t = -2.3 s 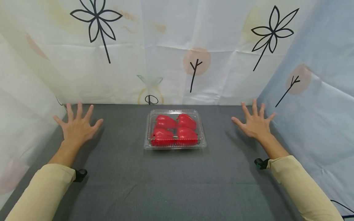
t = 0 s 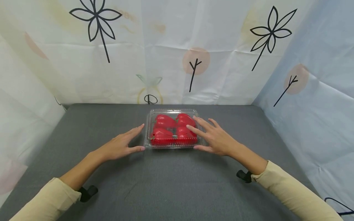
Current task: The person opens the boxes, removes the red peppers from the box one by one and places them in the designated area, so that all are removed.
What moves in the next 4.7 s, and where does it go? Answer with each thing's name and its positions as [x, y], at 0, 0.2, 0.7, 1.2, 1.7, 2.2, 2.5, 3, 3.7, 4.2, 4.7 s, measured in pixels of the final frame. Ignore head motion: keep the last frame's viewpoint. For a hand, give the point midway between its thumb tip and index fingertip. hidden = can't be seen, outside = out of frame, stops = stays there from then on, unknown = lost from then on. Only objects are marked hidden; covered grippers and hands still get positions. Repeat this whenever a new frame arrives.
right hand: [191, 139] [189, 140] [182, 141] [174, 143] [167, 144] [160, 146] [159, 148] [156, 150] [154, 149] stops

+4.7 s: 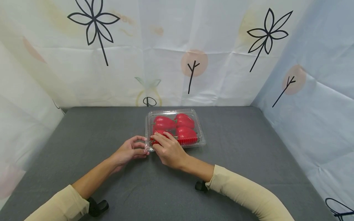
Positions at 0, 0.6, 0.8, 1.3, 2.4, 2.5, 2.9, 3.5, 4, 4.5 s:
right hand: [152, 150] [153, 149] [152, 149] [152, 149] [186, 131] [186, 131] [189, 133] [193, 134] [195, 134] [198, 134]

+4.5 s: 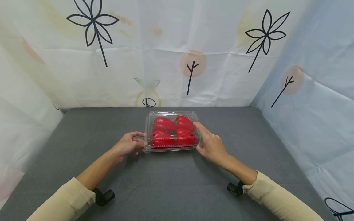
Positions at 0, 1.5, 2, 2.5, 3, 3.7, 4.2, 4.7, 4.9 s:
clear plastic clamshell box: [173, 133] [174, 138] [176, 142] [175, 146] [177, 148] stops
left hand: [145, 140] [146, 144] [146, 149] [146, 152] stops
right hand: [197, 134] [205, 108] [203, 94] [198, 99] [196, 109] [195, 117] [192, 125] [190, 145] [191, 151]

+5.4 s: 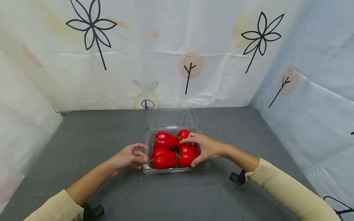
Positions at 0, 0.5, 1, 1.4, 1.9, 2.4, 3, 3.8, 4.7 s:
red bell pepper: [189, 157] [190, 156] [190, 156] [192, 154] [193, 153] [206, 130] [225, 118] [237, 124] [236, 123]
right hand: [185, 155] [185, 156] [185, 156] [186, 154] [187, 149] [203, 125] [226, 113] [238, 117] [235, 112]

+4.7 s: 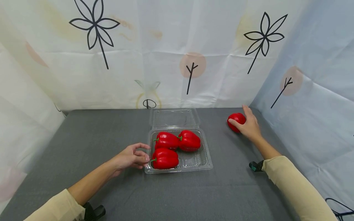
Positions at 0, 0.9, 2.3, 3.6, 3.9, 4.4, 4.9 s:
red bell pepper: [190, 141] [190, 141] [190, 141] [195, 135] [203, 125] [215, 118] [219, 121]
right hand: [237, 112] [192, 136] [187, 140] [190, 135] [199, 124] [214, 113] [219, 116]

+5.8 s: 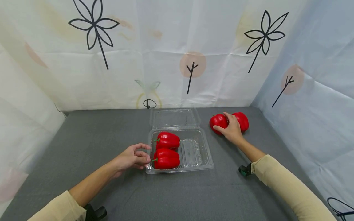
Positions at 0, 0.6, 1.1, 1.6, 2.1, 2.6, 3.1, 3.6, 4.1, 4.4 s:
right hand: [219, 120] [218, 116] [192, 129] [175, 150] [168, 157] [167, 160] stops

